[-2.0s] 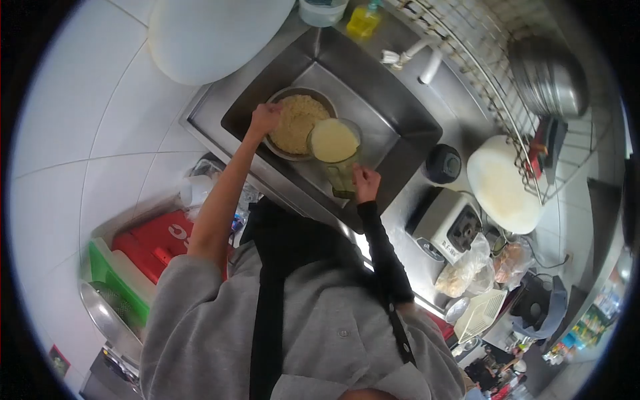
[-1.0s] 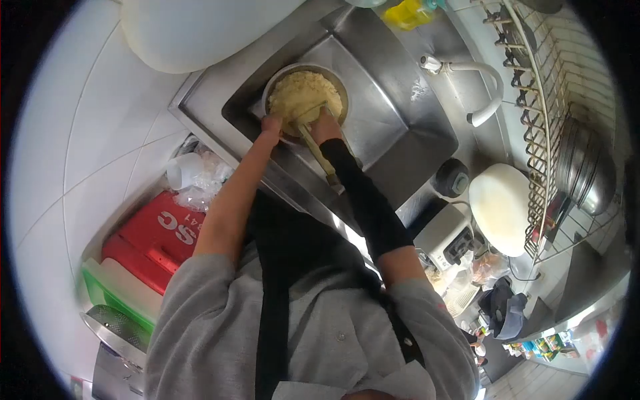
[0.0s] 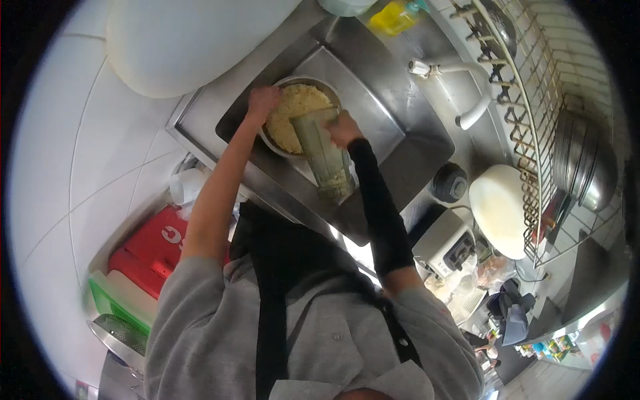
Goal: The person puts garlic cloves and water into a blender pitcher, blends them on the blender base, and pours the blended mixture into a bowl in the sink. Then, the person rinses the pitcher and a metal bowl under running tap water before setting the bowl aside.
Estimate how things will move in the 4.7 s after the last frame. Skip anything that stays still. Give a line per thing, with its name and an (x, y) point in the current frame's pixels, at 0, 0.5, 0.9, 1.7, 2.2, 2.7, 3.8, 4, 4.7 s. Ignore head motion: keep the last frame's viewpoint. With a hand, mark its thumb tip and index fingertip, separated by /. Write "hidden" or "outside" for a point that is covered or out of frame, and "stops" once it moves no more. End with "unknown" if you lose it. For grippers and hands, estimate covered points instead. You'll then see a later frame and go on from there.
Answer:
clear blender pitcher: (324, 152) (373, 148) (379, 127) (384, 131) (376, 121) (390, 121) (412, 122) (419, 125) (354, 149)
left hand: (276, 94)/(275, 95) (423, 65)/(415, 70) (419, 58)/(414, 68) (396, 112)/(399, 114) (371, 104)/(373, 101) (373, 114)/(380, 98) (400, 113)/(414, 96) (413, 111)/(424, 98) (418, 74)/(425, 60)
right hand: (323, 124)/(334, 125) (383, 155)/(388, 159) (379, 143)/(386, 145) (416, 124)/(415, 118) (410, 122)/(409, 120) (415, 124)/(413, 120) (405, 141)/(401, 137) (417, 147)/(402, 147) (354, 151)/(364, 158)

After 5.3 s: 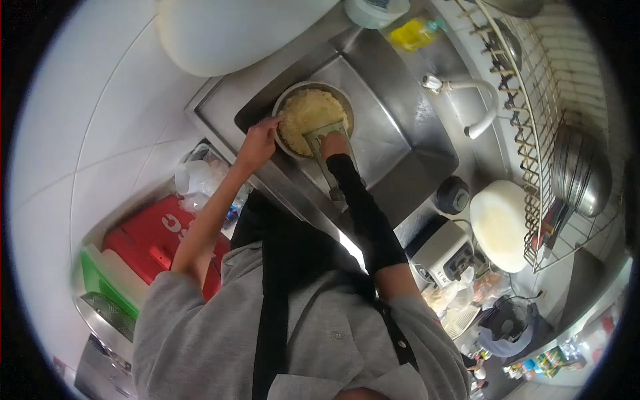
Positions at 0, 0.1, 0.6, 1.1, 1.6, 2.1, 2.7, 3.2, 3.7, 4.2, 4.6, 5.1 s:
clear blender pitcher: (326, 160) (323, 160) (325, 162) (333, 164) (338, 186) (354, 178) (351, 187) (357, 190) (353, 190) (351, 197) stops
empty perforated metal bowl: (105, 322) (105, 322) (105, 322) (105, 322) (105, 322) (105, 322) (105, 322) (105, 322) (112, 349) (318, 199) (399, 168) (397, 153)
left hand: (271, 130)/(283, 117) (266, 138)/(279, 124) (264, 155)/(274, 142) (264, 158)/(271, 144) (269, 158)/(274, 144) (264, 153)/(276, 144) (247, 220)/(225, 193) (157, 384)/(142, 334) (148, 361)/(136, 352) (319, 283)/(309, 261) (430, 99)/(406, 72) (434, 72)/(430, 74)
right hand: (318, 138)/(330, 142) (316, 135)/(328, 139) (309, 125)/(319, 123) (320, 135)/(332, 132) (334, 158)/(346, 163) (361, 185)/(358, 187) (357, 198)/(358, 200) (356, 195)/(352, 195) (361, 195)/(361, 193) (362, 240)/(364, 213) (401, 217)/(406, 211) (396, 200)/(402, 198)

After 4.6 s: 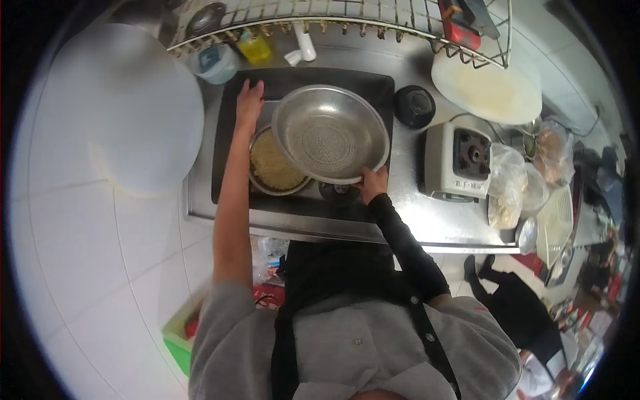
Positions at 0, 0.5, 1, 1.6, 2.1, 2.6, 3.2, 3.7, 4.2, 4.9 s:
empty perforated metal bowl: (330, 134) (332, 125) (328, 127) (310, 125) (326, 126) (331, 129) stops
left hand: (261, 81)/(248, 82) (289, 51)/(292, 54) (321, 92)/(328, 89) (283, 135)/(283, 129) (302, 96)/(305, 106) (307, 97)/(310, 97) (250, 173)/(250, 176) (253, 169)/(255, 174) (276, 174)/(275, 170) (315, 99)/(320, 100)
right hand: (362, 168)/(368, 159) (355, 159)/(365, 152) (358, 155)/(367, 144) (349, 107)/(353, 97) (318, 127)/(323, 117) (325, 130)/(329, 122) (314, 152)/(315, 146) (286, 155)/(288, 156) (309, 114)/(308, 110) (320, 95)/(315, 96)

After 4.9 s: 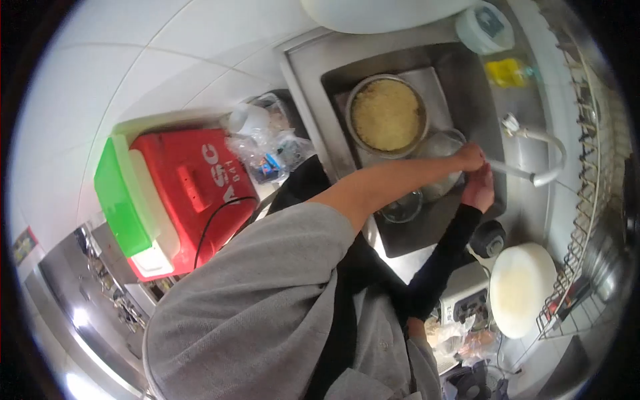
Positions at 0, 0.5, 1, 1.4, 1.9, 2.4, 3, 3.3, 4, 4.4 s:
left hand: (482, 161)/(480, 164) (479, 138)/(476, 133) (513, 121)/(510, 122) (487, 134)/(493, 106) (372, 203)/(384, 185) (352, 263)/(362, 249) (262, 270)/(260, 262) (253, 287)/(253, 288) (267, 280)/(268, 276) (278, 276)/(279, 268)
right hand: (491, 172)/(486, 161) (475, 202)/(476, 193) (496, 170)/(498, 165) (443, 205)/(454, 200) (411, 251)/(428, 245) (398, 301)/(399, 300) (378, 301)/(388, 297) (373, 302)/(387, 300) (370, 307)/(387, 304) (371, 314)/(385, 313)

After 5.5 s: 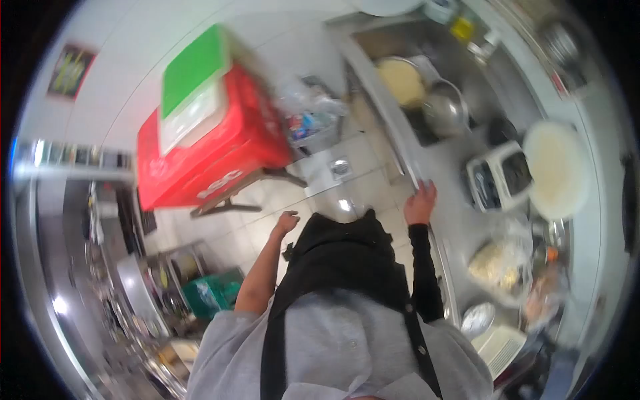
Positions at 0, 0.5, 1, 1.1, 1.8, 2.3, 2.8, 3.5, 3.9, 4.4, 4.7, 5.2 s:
left hand: (298, 220)/(298, 215) (270, 239)/(271, 237) (251, 277)/(254, 281) (233, 269)/(235, 270) (181, 266)/(182, 268) (142, 219)/(145, 218) (122, 196)/(124, 196) (122, 134)/(125, 133) (121, 129)/(126, 129) (120, 128)/(123, 127) (121, 127)/(124, 125) (113, 133)/(112, 133)
right hand: (415, 197)/(422, 180) (348, 188)/(347, 175) (298, 201)/(298, 194) (267, 201)/(266, 195) (131, 226)/(132, 225) (125, 186)/(126, 186) (115, 164)/(117, 163) (131, 138)/(132, 135) (130, 137)/(131, 134) (129, 135)/(130, 132) (128, 133)/(130, 131) (123, 149)/(124, 148)

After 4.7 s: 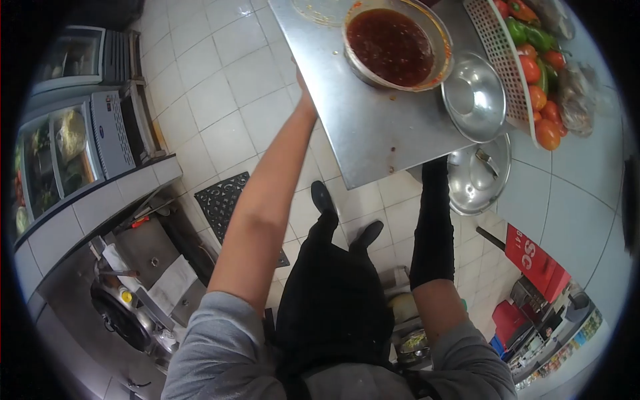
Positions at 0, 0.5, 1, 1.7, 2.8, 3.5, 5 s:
large steel mixing bowl: hidden (286, 75) (193, 159) (185, 197) (163, 202) (291, 329) (545, 334)
clear round plastic lid: (320, 9) (320, 9) (320, 9) hidden (413, 28) (573, 157) hidden
left hand: (321, 59)/(318, 55) (283, 80)/(265, 74) (167, 222)/(155, 222) (180, 266)/(167, 266) (166, 283)/(151, 279) (215, 386)/(175, 373) (551, 326)/(553, 321)
right hand: (413, 119)/(414, 112) (440, 196)/(440, 191) (406, 206)/(409, 201) (298, 19)/outside (333, 54)/outside (555, 276)/(566, 248) (509, 363)/(508, 360)

